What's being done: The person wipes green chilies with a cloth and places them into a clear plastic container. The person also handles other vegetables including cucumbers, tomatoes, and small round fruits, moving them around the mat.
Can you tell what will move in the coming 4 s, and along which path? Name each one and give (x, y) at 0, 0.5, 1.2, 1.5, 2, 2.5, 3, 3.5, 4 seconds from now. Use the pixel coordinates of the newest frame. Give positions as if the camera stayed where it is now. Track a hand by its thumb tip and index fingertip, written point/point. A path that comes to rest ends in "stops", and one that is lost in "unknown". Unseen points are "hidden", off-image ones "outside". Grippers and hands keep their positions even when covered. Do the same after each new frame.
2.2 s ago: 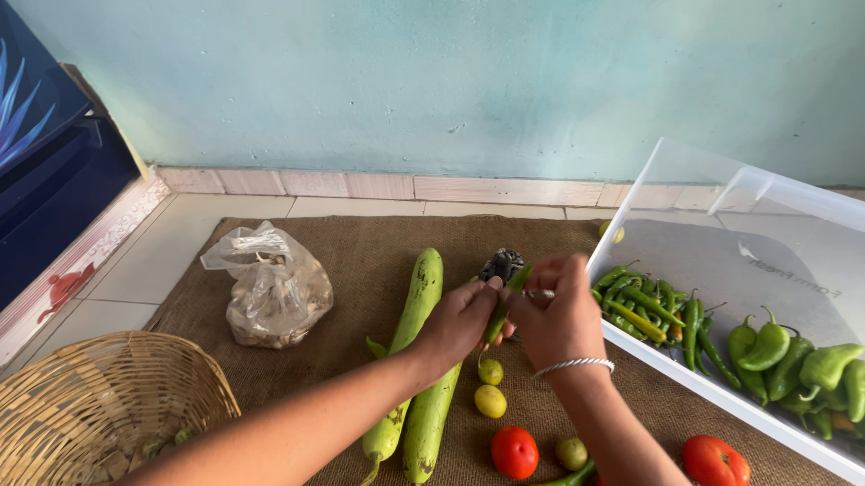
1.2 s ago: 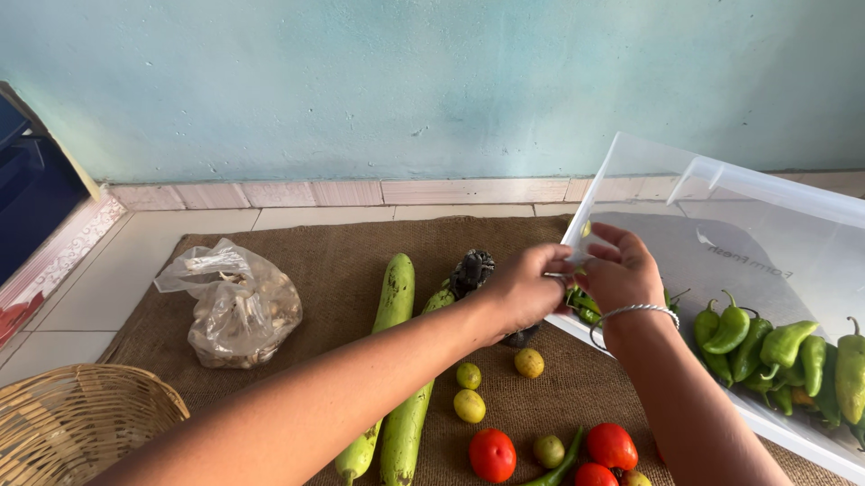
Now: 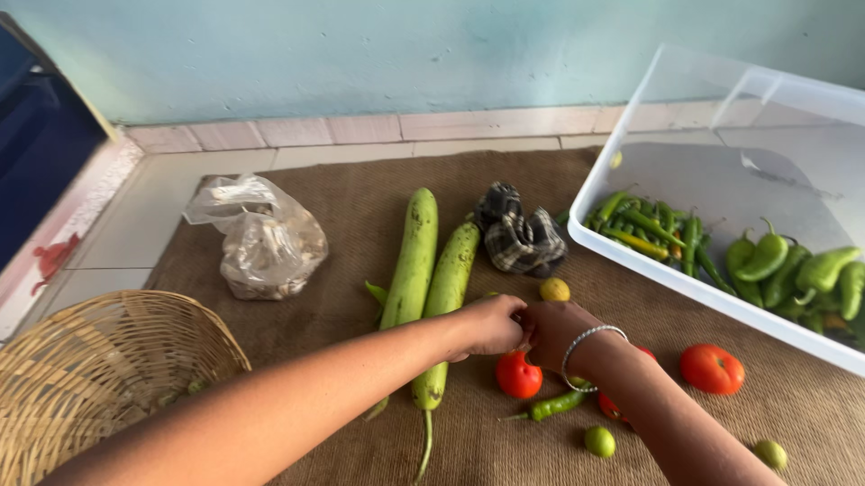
long curved green chili: (558, 402) (558, 411) (540, 309) (554, 200) (697, 162) (679, 186) (653, 195) (630, 203) (610, 211)
left hand: (530, 341)/(536, 320) (536, 355)/(551, 331) (509, 227)/(538, 281) (511, 209)/(525, 259) (637, 186)/(639, 174) (649, 182)/(649, 197) (655, 189)/(658, 166) (596, 168)/(600, 154) (490, 221)/(484, 223)
right hand: (534, 361)/(525, 337) (572, 423)/(555, 407) (535, 313)/(550, 307) (552, 193)/(550, 195) (780, 146)/(745, 157) (734, 183)/(728, 178) (686, 182)/(684, 158) (605, 161)/(599, 134) (499, 239)/(485, 207)

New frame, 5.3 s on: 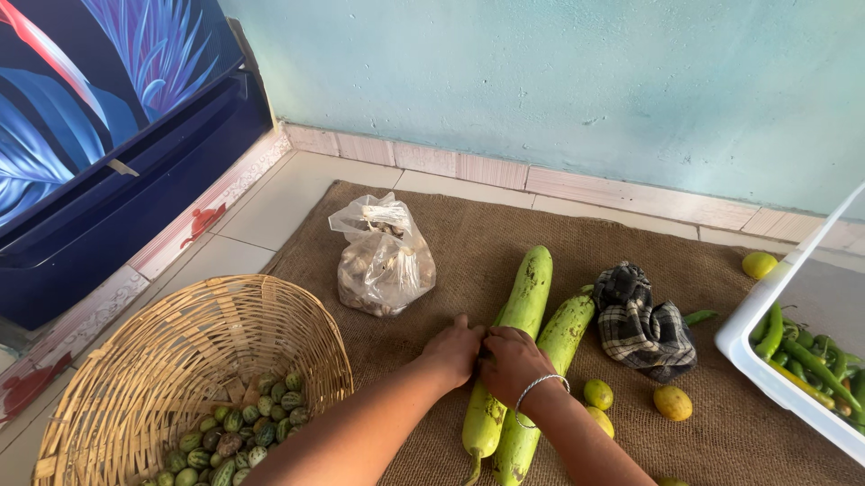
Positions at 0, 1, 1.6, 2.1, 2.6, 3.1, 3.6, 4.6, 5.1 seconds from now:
pair of green chilies: hidden (495, 316) (482, 341) (493, 328) (547, 266) (609, 280) (635, 309) (653, 335) (671, 336)
dark checkered cloth: (641, 324) (641, 324) (641, 324) (641, 324) (641, 324) (625, 340) (611, 344) (612, 354) (638, 346)
left hand: (472, 354)/(482, 335) (476, 346)/(488, 333) (461, 335)/(468, 333) (478, 349)/(473, 322) (534, 292)/(517, 275) (598, 321)/(575, 288) (606, 272)/(584, 299) (640, 301)/(624, 306) (643, 286)/(652, 292)
right hand: (484, 363)/(485, 343) (479, 377)/(485, 350) (490, 376)/(495, 362) (491, 377)/(493, 357) (567, 346)/(560, 322) (670, 293)/(670, 288) (659, 288)/(666, 274) (673, 294)/(653, 279) (688, 298)/(669, 287)

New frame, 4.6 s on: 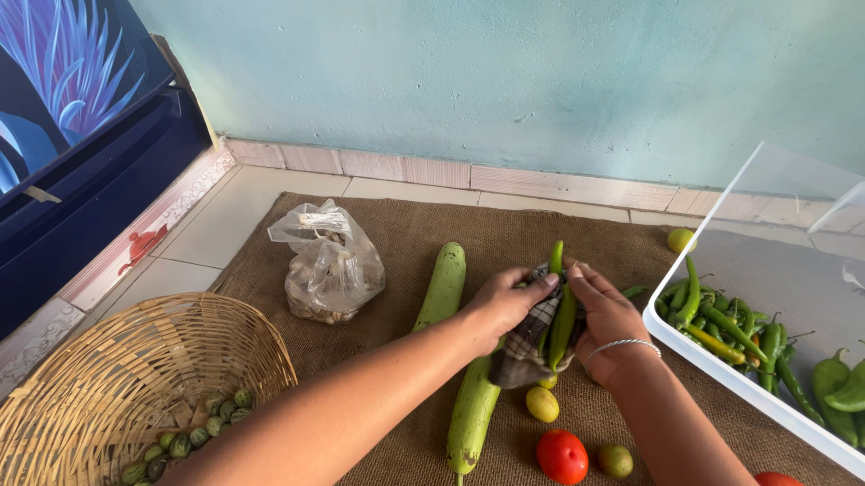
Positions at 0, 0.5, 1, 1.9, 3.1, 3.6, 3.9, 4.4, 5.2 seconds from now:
pair of green chilies: (561, 308) (580, 308) (549, 317) (585, 314) (595, 289) (590, 296) (590, 307) (598, 268) (616, 255)
dark checkered cloth: (532, 331) (554, 321) (520, 355) (549, 368) (558, 359) (543, 346) (532, 332) (558, 334) (565, 358)
left hand: (554, 279)/(545, 286) (553, 264)/(565, 270) (530, 266)/(521, 276) (573, 292)/(568, 310) (579, 313)/(573, 290) (553, 326)/(536, 299) (536, 298)/(524, 287) (583, 310)/(562, 261) (577, 312)/(562, 306)
right hand: (579, 268)/(563, 258) (594, 271)/(579, 263) (547, 284)/(534, 278) (599, 264)/(583, 250) (577, 270)/(562, 276) (573, 281)/(567, 274) (578, 276)/(582, 256) (576, 260)/(579, 235) (594, 247)/(606, 219)

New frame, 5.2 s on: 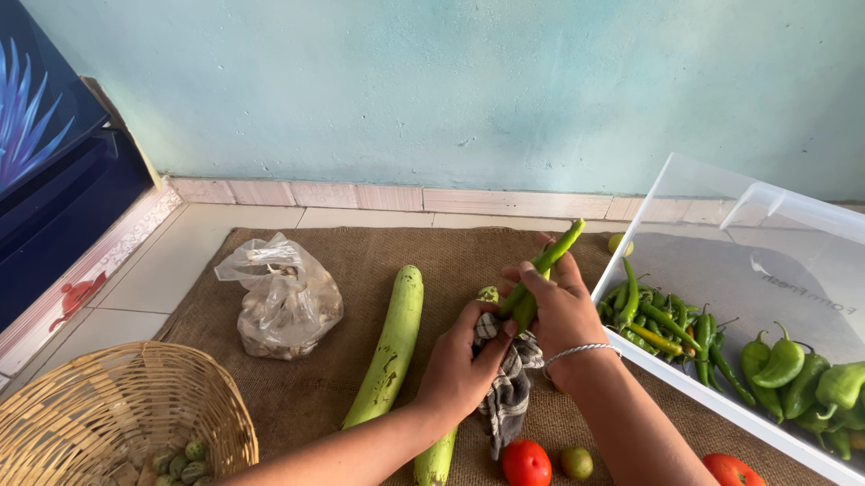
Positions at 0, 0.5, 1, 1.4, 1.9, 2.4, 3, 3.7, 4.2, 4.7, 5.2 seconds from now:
pair of green chilies: (537, 274) (716, 279) (683, 307) stops
dark checkered cloth: (507, 374) (613, 351) (680, 362) (601, 303) (541, 297) (530, 294) (571, 314) (540, 298) (572, 311) (520, 317) (527, 326)
left hand: (516, 328)/(505, 322) (618, 281)/(611, 284) (691, 301)/(672, 292) (611, 230)/(594, 228) (521, 269)/(517, 227) (522, 292)/(517, 241) (550, 304)/(539, 269) (548, 298)/(529, 265) (551, 307)/(553, 278) (569, 357)/(565, 349) (526, 346)/(505, 308)
right hand: (527, 265)/(539, 237) (706, 261)/(707, 248) (742, 308)/(745, 315) (645, 227)/(607, 223) (565, 284)/(556, 253) (531, 316)/(550, 237) (563, 320)/(569, 280) (561, 334)/(532, 265) (579, 325)/(557, 259) (586, 400)/(580, 389) (610, 413)/(581, 389)

